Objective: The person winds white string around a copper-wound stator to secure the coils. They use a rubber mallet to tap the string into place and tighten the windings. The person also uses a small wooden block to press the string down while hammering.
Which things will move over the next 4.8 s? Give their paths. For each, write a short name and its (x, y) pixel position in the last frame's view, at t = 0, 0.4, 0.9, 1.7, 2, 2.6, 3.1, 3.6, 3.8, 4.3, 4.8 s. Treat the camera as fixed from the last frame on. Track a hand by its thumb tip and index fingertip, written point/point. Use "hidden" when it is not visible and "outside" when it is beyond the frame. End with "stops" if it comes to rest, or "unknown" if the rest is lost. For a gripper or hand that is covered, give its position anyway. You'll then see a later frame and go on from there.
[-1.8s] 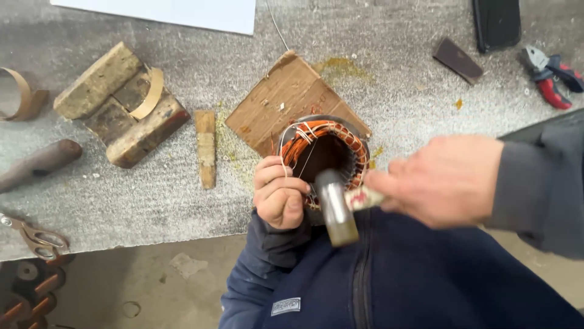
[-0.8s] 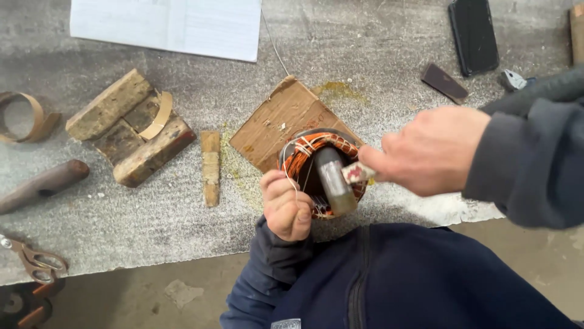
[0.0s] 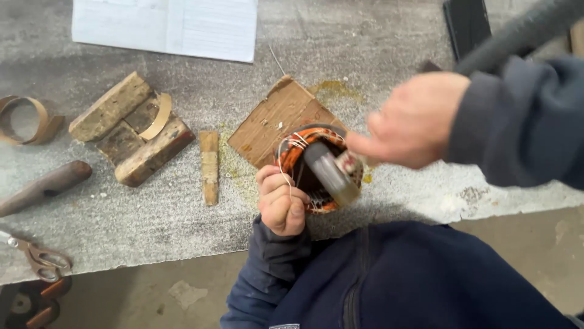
rubber mallet with white and black handle: (351, 163) (371, 185) (363, 173) (391, 88) (405, 97) stops
copper-wound stator: (318, 168) (321, 167) (320, 166) (325, 164) (330, 165) (325, 166) (332, 164) (323, 182) (328, 183) (312, 159) (328, 182)
white string: (284, 172) (286, 170) (284, 169) (289, 173) (298, 169) (302, 170) (301, 144) (344, 148) (349, 147) (338, 142) (338, 126)
left hand: (302, 195)/(302, 201) (304, 195)/(304, 198) (300, 193)/(302, 197) (302, 199)/(306, 199) (310, 192)/(309, 195) (318, 194)/(302, 197) (301, 167)/(301, 181) (374, 88)/(361, 96) (350, 134)/(335, 143) (383, 167)/(370, 177) (362, 75)/(351, 88)
right hand: (382, 145)/(356, 132) (392, 171)/(376, 154) (381, 167)/(374, 143) (381, 105)/(392, 76) (337, 140)/(326, 119) (330, 140)/(320, 119) (333, 137)/(335, 123) (352, 144)/(347, 137) (352, 146)/(343, 138) (325, 131)/(331, 120) (344, 90)/(342, 73)

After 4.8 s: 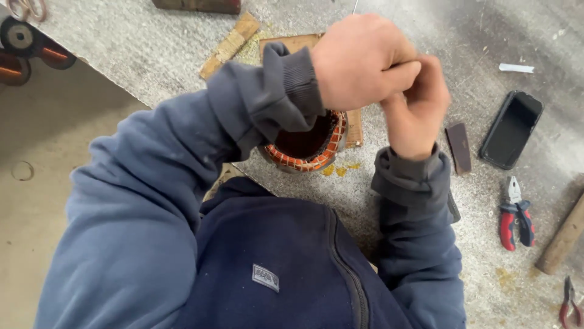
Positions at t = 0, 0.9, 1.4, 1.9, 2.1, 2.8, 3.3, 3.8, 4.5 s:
copper-wound stator: (304, 135) (306, 130) (321, 89) (326, 64) (322, 64) (323, 79) (325, 79) (331, 79) (321, 83)
white string: (354, 99) (373, 80) (386, 111) (370, 131) (365, 127) (377, 94) (365, 89) (347, 95) (344, 100)
left hand: (415, 67)/(395, 75) (342, 181)/(336, 129) (286, 106)/(320, 106) (338, 116)/(337, 102) (339, 111)/(334, 104) (339, 98)/(328, 99) (342, 107)/(332, 104) (336, 100)/(328, 104) (332, 111)/(328, 108)
right hand: (386, 79)/(396, 65) (425, 62)/(414, 86) (458, 116)/(435, 99) (410, 178)/(409, 129) (373, 156)/(404, 111) (340, 123)/(339, 113) (343, 119)/(345, 112) (350, 114)/(348, 108) (333, 110)/(354, 82)

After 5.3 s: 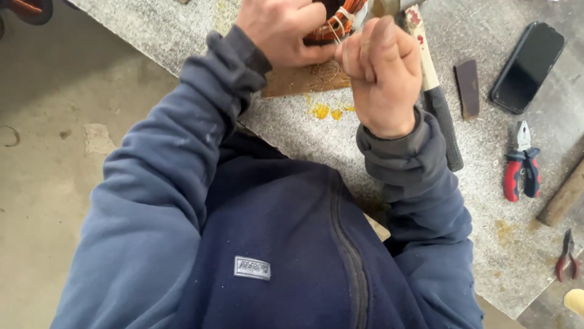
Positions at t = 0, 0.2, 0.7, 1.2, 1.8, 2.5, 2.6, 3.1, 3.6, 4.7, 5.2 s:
rubber mallet with white and black handle: (428, 71) (428, 71) (428, 71) (428, 71) (420, 74) (425, 43) (454, 19) (435, 62) (429, 54) (454, 69) (430, 77)
copper-wound stator: (328, 13) (332, 6) (336, 4) outside outside outside outside outside outside outside outside
white string: (339, 33) (340, 30) (341, 49) (337, 41) (374, 47) (366, 59) (361, 61) (336, 71) (365, 68) (368, 65) (364, 77)
left hand: (335, 41)/(302, 29) (328, 30)/(318, 7) (325, 37)/(309, 6) (333, 63)/(345, 41) (343, 71)/(334, 70) (336, 84)/(334, 81) (335, 85)/(333, 81) (336, 84)/(325, 83) (334, 92)/(328, 88) (350, 81)/(321, 88) (344, 93)/(325, 96)
right hand: (396, 30)/(378, 75) (392, 55)/(373, 88) (354, 101)/(346, 107) (340, 127)/(346, 132) (409, 89)/(429, 65) (469, 61)/(439, 16) (482, 8)/(502, 27) (471, 82)/(450, 63) (523, 27)/(515, 30) (481, 84)/(472, 70) (500, 90)/(445, 53)

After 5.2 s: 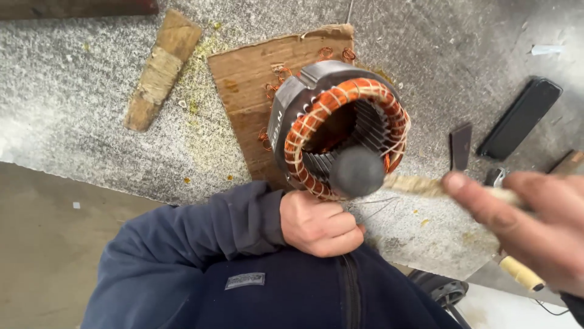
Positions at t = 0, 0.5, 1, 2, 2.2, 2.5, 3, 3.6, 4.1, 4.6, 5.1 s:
rubber mallet with white and black handle: (438, 187) (454, 160) (432, 175) (417, 191) (446, 163) (425, 174) (448, 181) (412, 191) (418, 181) stops
copper-wound stator: (339, 130) (335, 130) (340, 133) (343, 137) (345, 136) (346, 137) (349, 144) (345, 154) (351, 168) (366, 162) (361, 125)
white string: (376, 205) (373, 204) (373, 207) (358, 225) (363, 208) (362, 209) (363, 214) (327, 206) (359, 223) (381, 232) (389, 246)
left hand: (357, 222)/(339, 228) (353, 224)/(346, 226) (352, 226)/(345, 228) (354, 229)/(338, 235) (357, 229)/(333, 238) (355, 234)/(330, 239) (353, 234)/(325, 241) (340, 245)/(330, 246) (353, 241)/(331, 242) (353, 208)/(368, 191) (343, 174)/(345, 157)
right hand: (500, 211)/(457, 182) (493, 201)/(459, 173) (491, 206)/(454, 173) (469, 201)/(461, 184) (458, 202)/(451, 184) (466, 199)/(436, 175) (465, 220)/(440, 190) (404, 207)/(430, 184) (346, 248)/(378, 226) (444, 273)/(406, 244) (477, 280)/(422, 247)

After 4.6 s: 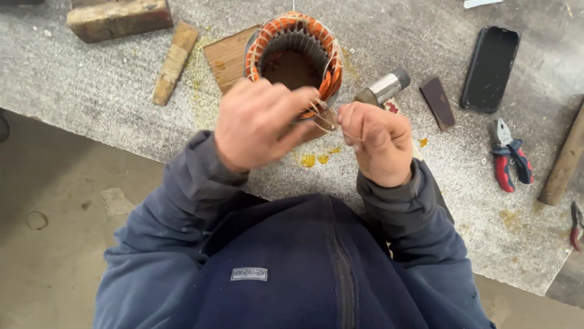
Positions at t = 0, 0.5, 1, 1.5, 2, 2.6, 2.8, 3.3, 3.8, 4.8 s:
copper-wound stator: (294, 62) (297, 57) (298, 69) (293, 64) (291, 53) (290, 49) (290, 50) (296, 58) (298, 58) (286, 47)
white string: (330, 124) (318, 104) (318, 125) (313, 122) (314, 141) (308, 107) (308, 108) (310, 118) (334, 136) (312, 118)
left hand: (310, 123)/(313, 98) (306, 113)/(299, 92) (309, 117)/(298, 98) (308, 116)/(298, 101) (305, 117)/(294, 106) (302, 111)/(294, 107) (303, 111)/(294, 107) (300, 115)/(294, 111) (300, 115)/(293, 111) (303, 105)/(296, 98)
right hand: (385, 131)/(370, 149) (383, 93)/(360, 116) (346, 169)/(341, 173) (330, 183)/(332, 184) (318, 190)/(322, 178) (308, 118)/(316, 107) (312, 116)/(317, 106) (310, 136)/(328, 116) (367, 188)/(349, 178) (341, 26)/(340, 104)

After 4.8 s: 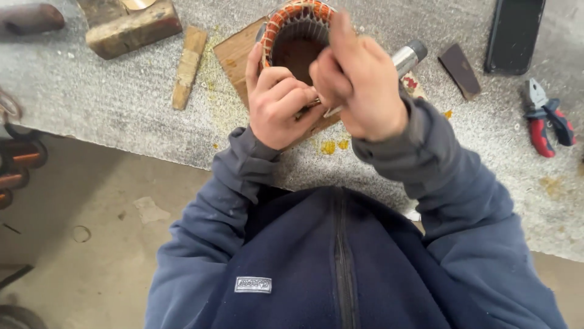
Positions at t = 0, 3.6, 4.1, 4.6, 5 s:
copper-wound stator: (299, 51) hidden (304, 96) (297, 50) (304, 53)
white string: (330, 111) hidden (353, 76) (344, 73) (333, 67)
right hand: (341, 21)/(353, 92) (371, 83)/(368, 118) (392, 94)/(398, 125) (427, 81)/(417, 77) (335, 77)/(337, 71)

